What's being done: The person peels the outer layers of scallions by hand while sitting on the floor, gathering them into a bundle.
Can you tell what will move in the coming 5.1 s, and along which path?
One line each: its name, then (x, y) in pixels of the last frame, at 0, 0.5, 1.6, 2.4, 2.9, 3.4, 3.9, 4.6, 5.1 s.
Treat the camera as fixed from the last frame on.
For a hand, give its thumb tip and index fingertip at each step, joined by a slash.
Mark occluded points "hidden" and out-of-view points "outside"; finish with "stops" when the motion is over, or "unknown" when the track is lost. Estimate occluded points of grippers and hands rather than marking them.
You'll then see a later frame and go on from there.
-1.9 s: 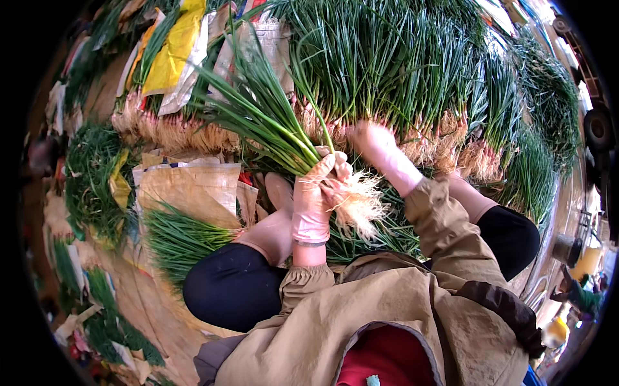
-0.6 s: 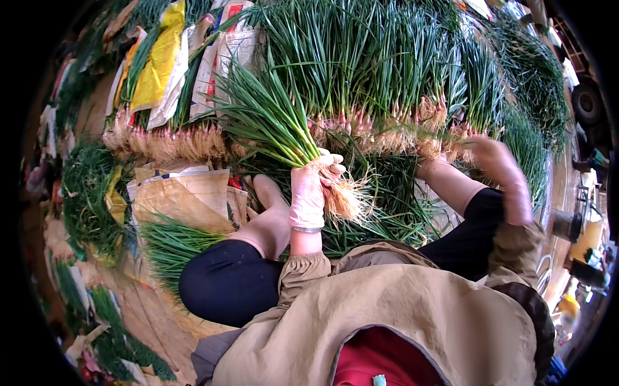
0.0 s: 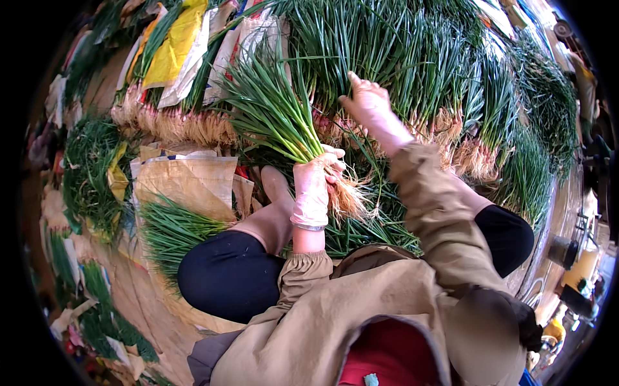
bundle of scallions: (293, 133) (293, 136) (317, 135) (321, 134) (310, 132) (314, 129) (300, 133) (316, 135) (322, 130)
single scallion: hidden hidden hidden hidden hidden hidden (366, 78) (350, 115) hidden
left hand: (334, 155)/(334, 150) (332, 162)/(331, 156) (353, 162)/(352, 158) (346, 161)/(350, 158) (349, 163)/(348, 155) (345, 152)/(348, 141) (341, 155)/(340, 152) (344, 161)/(350, 158) (351, 167)/(356, 160)
right hand: (352, 101)/(355, 76) (395, 222)/(397, 221) (362, 154)/(364, 153) (378, 135)/(382, 135) (497, 149)/(492, 142) (367, 198)/(368, 194) (360, 114)/(368, 119) (366, 117)/(353, 123) (365, 140)/(371, 138)

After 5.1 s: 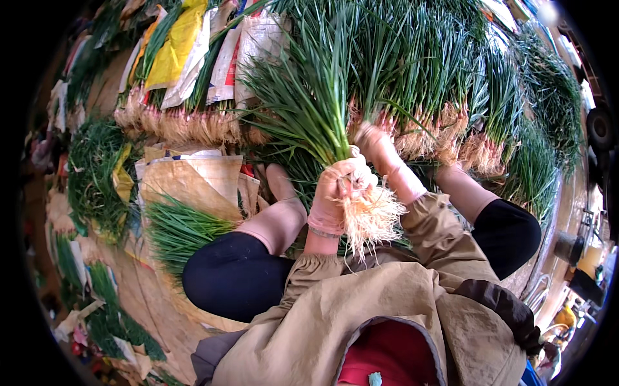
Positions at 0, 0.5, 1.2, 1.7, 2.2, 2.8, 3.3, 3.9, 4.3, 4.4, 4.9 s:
bundle of scallions: (324, 127) (305, 136) (324, 140) (304, 132) (316, 137) (334, 134) (344, 138) (334, 137) (305, 132) (280, 135) (301, 136)
single scallion: hidden (362, 93) (353, 116) hidden hidden hidden hidden hidden hidden hidden hidden
single scallion: hidden hidden hidden hidden (349, 102) (366, 106) hidden hidden hidden hidden hidden
left hand: (354, 164)/(359, 157) (345, 155)/(346, 152) (363, 162)/(365, 162) (342, 152)/(346, 145) (353, 162)/(355, 159) (359, 172)/(367, 170) (379, 173)/(383, 171) (370, 174)/(370, 176) (337, 171)/(341, 168) (314, 169)/(318, 160) (344, 157)/(345, 159)
right hand: (369, 136)/(375, 134) (356, 130)/(355, 137) (369, 116)/(367, 121) (361, 115)/(373, 127) (351, 131)/(345, 141) (371, 122)/(360, 130) (392, 124)/(382, 132) (423, 112)/(425, 83) (431, 98)/(432, 104) (403, 142)/(413, 145) (355, 141)/(343, 139)

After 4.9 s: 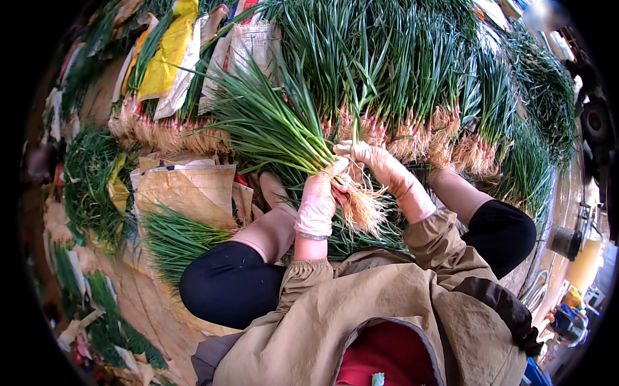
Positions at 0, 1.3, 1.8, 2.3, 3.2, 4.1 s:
bundle of scallions: (300, 141) (331, 144) (347, 138) (350, 140) (313, 139) (321, 133)
single scallion: (356, 116) (378, 128) hidden hidden hidden hidden
left hand: (342, 162)/(343, 165) (365, 171)/(370, 174) (358, 167)/(360, 166) (384, 172)/(384, 172) (350, 161)/(353, 156) (348, 169)/(355, 146)
right hand: (353, 146)/(341, 144) (388, 185)/(383, 190) (362, 127)/(361, 125) (422, 140)/(417, 137) (376, 119)/(375, 124) (369, 160)/(365, 160)

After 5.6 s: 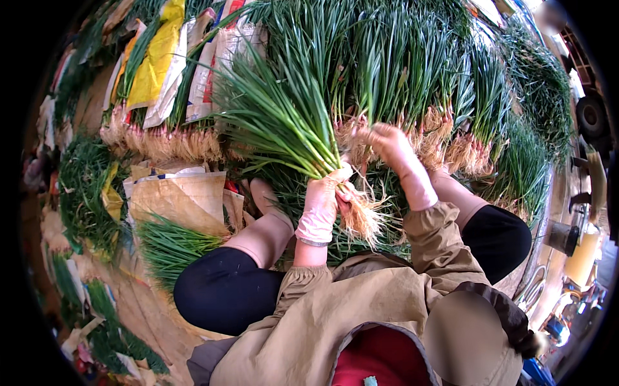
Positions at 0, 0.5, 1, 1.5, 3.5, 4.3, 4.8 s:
bundle of scallions: (308, 145) (310, 148) (293, 145) (314, 143) (322, 145) (298, 141) (314, 146)
single scallion: (368, 101) (345, 120) (316, 112) hidden hidden hidden hidden
left hand: (348, 170)/(351, 167) (348, 170)/(352, 177) (330, 172)/(335, 164) (347, 171)/(350, 174) (354, 175)/(362, 178) (332, 181)/(341, 166) (351, 175)/(355, 175)
right hand: (365, 129)/(365, 132) (349, 139)/(352, 146) (339, 144)/(353, 150) (356, 139)/(354, 151) (365, 134)/(357, 144) (361, 132)/(374, 146) (349, 157)/(343, 157)

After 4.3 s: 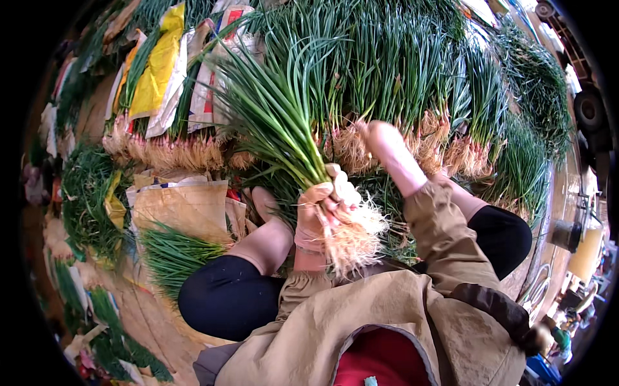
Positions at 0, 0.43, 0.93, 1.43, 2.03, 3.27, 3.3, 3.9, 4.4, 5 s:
bundle of scallions: (298, 150) (314, 155) (313, 158) (322, 157) (312, 152) (323, 157) (324, 159) (319, 154) (324, 149) (317, 154)
left hand: (331, 187)/(339, 172) (351, 181)/(354, 181) (352, 185)/(350, 184) (356, 184)/(359, 182) (343, 179)/(346, 173) (355, 182)/(362, 187) (355, 182)/(362, 185) (355, 182)/(356, 192) (352, 187)/(355, 183) (352, 179)/(354, 182)
right hand: (360, 139)/(373, 153) (348, 164)/(343, 164) (354, 151)/(366, 146) (359, 143)/(352, 146) (366, 153)/(370, 153) (382, 166)/(388, 167) (379, 170)/(388, 164) (352, 143)/(346, 152) (362, 156)/(359, 155) (359, 148)/(366, 149)

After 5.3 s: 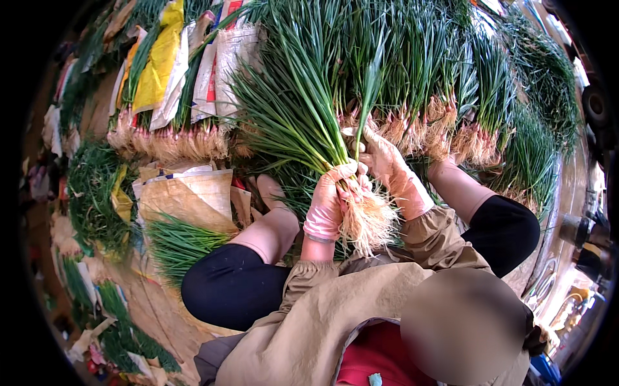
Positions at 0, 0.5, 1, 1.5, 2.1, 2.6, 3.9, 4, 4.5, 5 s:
bundle of scallions: (319, 141) (316, 137) (303, 136) (320, 144) (326, 143) (301, 137) (296, 140) (273, 144) (297, 140) (291, 141)
single scallion: (365, 111) (345, 98) hidden hidden hidden hidden hidden hidden hidden hidden
single scallion: hidden hidden hidden hidden hidden (370, 77) (333, 101) (299, 98) hidden hidden
left hand: (353, 167)/(362, 170) (333, 177)/(344, 162) (340, 160)/(346, 154) (356, 170)/(362, 171) (350, 173)/(359, 171) (331, 164)/(344, 147) (319, 176)/(325, 168) (298, 186)/(303, 168) (325, 168)/(338, 151) (324, 168)/(333, 152)
right hand: (364, 126)/(352, 134) (365, 153)/(363, 157) (389, 79)/(386, 84) (359, 145)/(357, 147) (397, 120)/(392, 128) (374, 113)/(381, 118) (367, 130)/(369, 119) (371, 155)/(380, 150) (382, 88)/(373, 94) (380, 83)/(377, 86)

